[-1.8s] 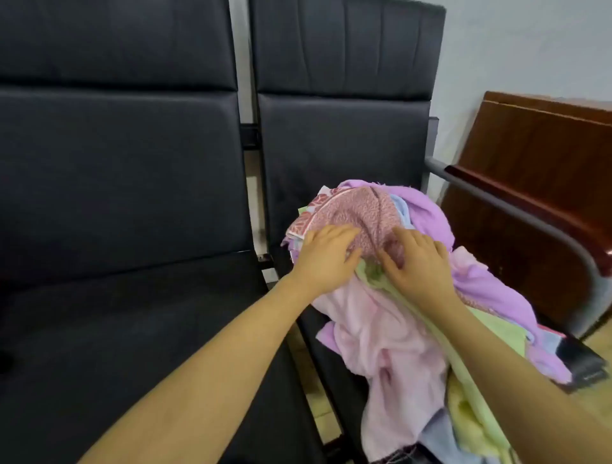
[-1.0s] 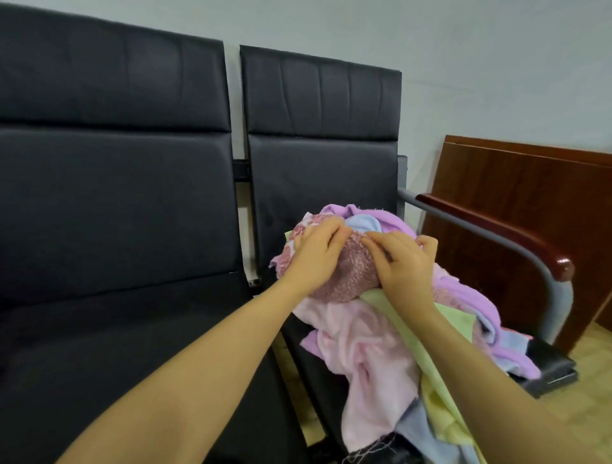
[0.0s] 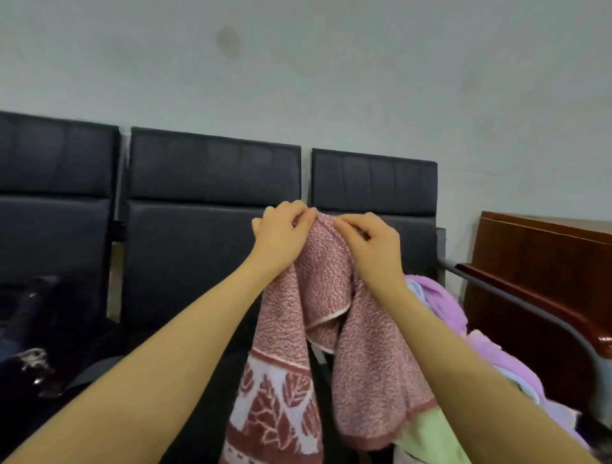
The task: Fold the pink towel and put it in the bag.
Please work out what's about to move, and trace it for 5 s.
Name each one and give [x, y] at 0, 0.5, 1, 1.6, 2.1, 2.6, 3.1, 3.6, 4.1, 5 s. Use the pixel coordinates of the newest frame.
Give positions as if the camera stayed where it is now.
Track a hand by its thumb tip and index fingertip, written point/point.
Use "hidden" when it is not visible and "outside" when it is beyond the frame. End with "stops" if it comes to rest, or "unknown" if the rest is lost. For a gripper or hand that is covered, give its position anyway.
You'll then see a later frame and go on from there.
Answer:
pink speckled towel: [323, 320] [214, 403] [233, 419] [215, 410] [181, 439] [204, 430] [193, 425] [200, 447] [199, 433] [193, 342]
left hand: [310, 205]/[310, 223] [201, 324]/[203, 317] [239, 431]/[244, 418] [171, 375]/[169, 383] [118, 411]/[123, 412] [125, 385]/[136, 375] [166, 360]/[177, 357] [193, 415]/[187, 404] [183, 377]/[181, 376] [100, 234]/[115, 225]
right hand: [338, 224]/[333, 220] [232, 333]/[232, 332] [252, 394]/[254, 391] [242, 353]/[235, 356] [154, 450]/[159, 451] [219, 389]/[222, 402] [195, 371]/[198, 375] [205, 392]/[208, 385] [199, 372]/[201, 355] [279, 246]/[289, 218]

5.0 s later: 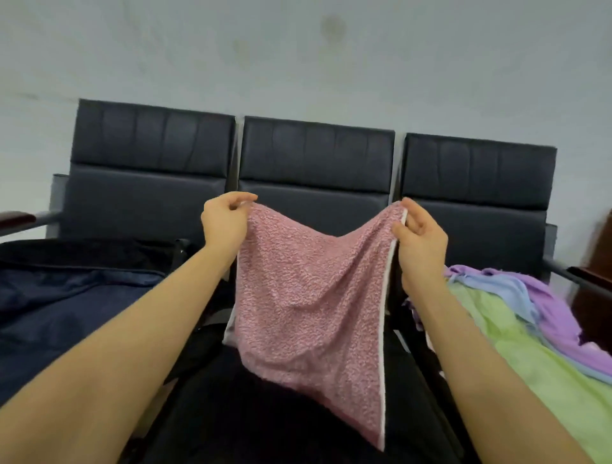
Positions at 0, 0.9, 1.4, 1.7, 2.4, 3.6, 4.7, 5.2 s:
pink speckled towel: [314, 301] [327, 287] [325, 287] [336, 274] [328, 296] [320, 327] [320, 338] [317, 359]
left hand: [245, 207]/[256, 200] [235, 179]/[238, 173] [247, 192]/[236, 174] [248, 167]/[251, 164] [245, 194]/[241, 201] [249, 242]/[246, 245] [241, 294]/[236, 300] [250, 315]/[243, 318]
right hand: [394, 226]/[403, 201] [429, 220]/[446, 202] [442, 211]/[440, 207] [460, 203]/[464, 190] [447, 226]/[443, 225] [419, 262]/[415, 261] [408, 303]/[400, 304] [394, 320]/[391, 321]

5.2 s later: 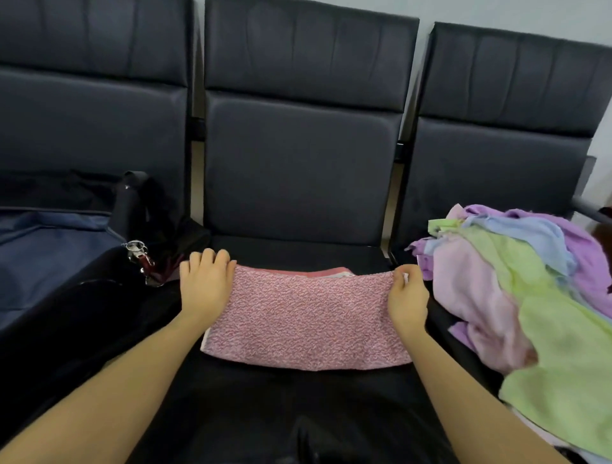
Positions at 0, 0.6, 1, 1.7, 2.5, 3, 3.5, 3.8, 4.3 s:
pink speckled towel: [308, 319] [309, 314] [299, 341] [293, 340] [287, 340] [293, 332] [291, 332] [294, 332] [299, 334]
left hand: [226, 268]/[217, 272] [321, 282]/[315, 263] [321, 324]/[317, 299] [347, 287]/[342, 288] [321, 300]/[321, 285] [294, 315]/[288, 291] [268, 335]/[261, 303] [267, 332]/[260, 303] [210, 331]/[205, 303]
right hand: [402, 274]/[398, 274] [361, 277]/[371, 276] [346, 313]/[358, 305] [355, 314]/[360, 335] [346, 313]/[344, 298] [333, 322]/[343, 296] [337, 308]/[333, 286] [328, 321]/[340, 295] [320, 340]/[323, 312]

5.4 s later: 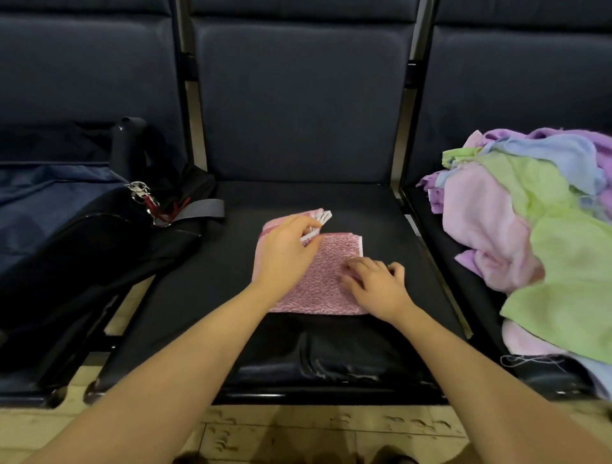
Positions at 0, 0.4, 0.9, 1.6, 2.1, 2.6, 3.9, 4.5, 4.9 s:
pink speckled towel: [311, 270] [320, 272] [313, 266] [306, 257] [313, 251] [315, 257] [315, 266] [197, 179] [15, 139]
left hand: [318, 235]/[318, 225] [341, 238]/[340, 227] [302, 269]/[293, 245] [294, 291]/[293, 287] [302, 283]/[294, 271] [287, 256]/[283, 263] [291, 246]/[277, 241] [157, 154]/[146, 151] outside
right hand: [343, 272]/[343, 261] [370, 248]/[368, 240] [325, 270]/[331, 244] [314, 295]/[320, 292] [328, 266]/[332, 273] [344, 278]/[350, 272] [340, 253]/[357, 256] [234, 153]/[262, 160] [38, 113]/[76, 93]

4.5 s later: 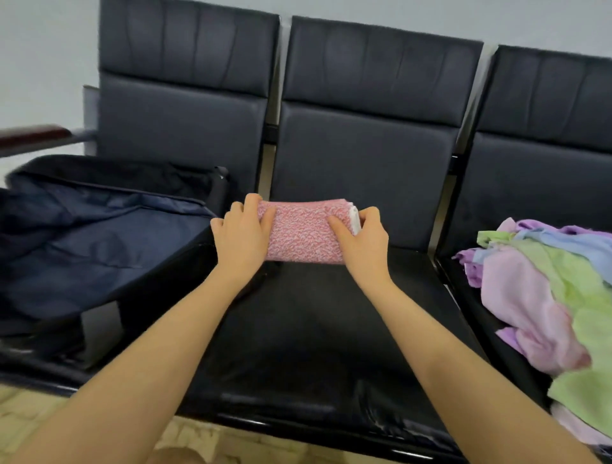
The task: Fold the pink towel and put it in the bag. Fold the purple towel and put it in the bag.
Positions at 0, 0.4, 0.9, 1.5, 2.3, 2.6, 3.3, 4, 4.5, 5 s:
pink speckled towel: [304, 232] [183, 189] [146, 192] [148, 220] [149, 216] [137, 213] stops
purple towel: [569, 230] [569, 230] [569, 230] [569, 230] [569, 230] [569, 230] [569, 230] [569, 230] [569, 230] outside
light green cloth: [585, 320] [585, 320] [585, 320] [585, 320] [585, 320] [585, 320] [585, 320] outside outside [601, 388]
left hand: [269, 207]/[256, 202] [137, 158]/[129, 154] [106, 164]/[103, 160] [133, 214]/[126, 209] [123, 208]/[124, 212] [198, 208]/[201, 202] [539, 293]/[538, 284] [599, 294]/[599, 304] [590, 290]/[579, 301] outside
right hand: [331, 215]/[350, 224] [188, 165]/[215, 154] [149, 171]/[166, 164] [147, 213]/[154, 207] [162, 200]/[158, 181] [241, 209]/[241, 194] [568, 306]/[576, 295] outside outside outside

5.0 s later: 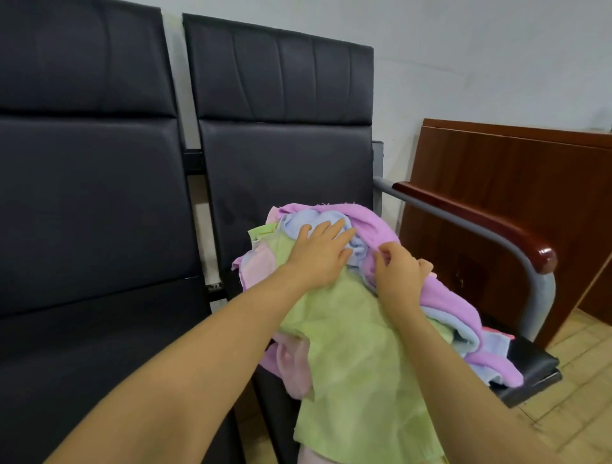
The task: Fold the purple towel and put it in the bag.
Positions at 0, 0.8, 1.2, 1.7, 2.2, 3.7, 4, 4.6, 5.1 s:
purple towel: [387, 244] [350, 256] [350, 265] [324, 288] outside outside outside outside outside
left hand: [347, 244]/[352, 224] [282, 263]/[275, 287] [280, 274]/[265, 276] [209, 270]/[197, 282] outside outside outside outside outside
right hand: [383, 250]/[380, 250] [335, 258]/[333, 256] [328, 280]/[333, 272] [301, 263]/[300, 274] [39, 419]/[42, 432] [31, 380]/[11, 400] outside outside outside

